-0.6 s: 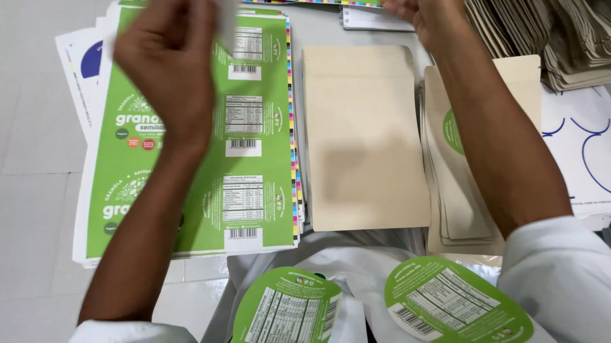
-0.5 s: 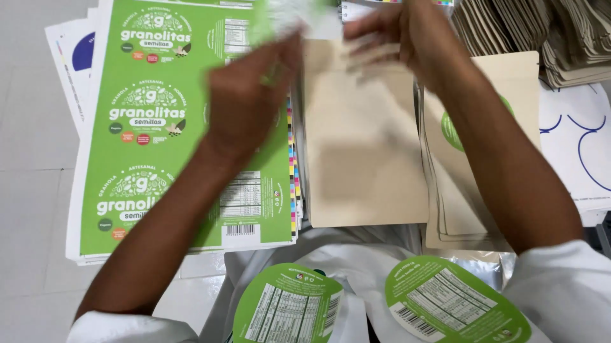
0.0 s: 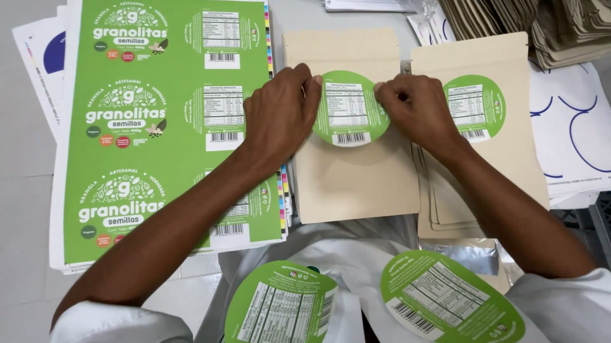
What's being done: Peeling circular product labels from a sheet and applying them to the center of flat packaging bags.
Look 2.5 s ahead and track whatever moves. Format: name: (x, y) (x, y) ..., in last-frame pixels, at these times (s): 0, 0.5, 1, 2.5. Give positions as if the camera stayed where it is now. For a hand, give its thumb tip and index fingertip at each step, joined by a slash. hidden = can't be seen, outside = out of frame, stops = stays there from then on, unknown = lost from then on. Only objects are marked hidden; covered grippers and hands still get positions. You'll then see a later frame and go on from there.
flat kraft paper pouch: (351, 127) (351, 127) (355, 123) (480, 133)
round green nutrition label: (281, 307) (281, 307) (281, 307) (345, 99)
left hand: (318, 82)/(305, 100) (312, 69)/(296, 64) (312, 59)/(307, 37) (327, 62)/(328, 75)
right hand: (381, 87)/(390, 113) (363, 86)/(383, 93) (368, 148)/(370, 106) (383, 85)/(392, 93)

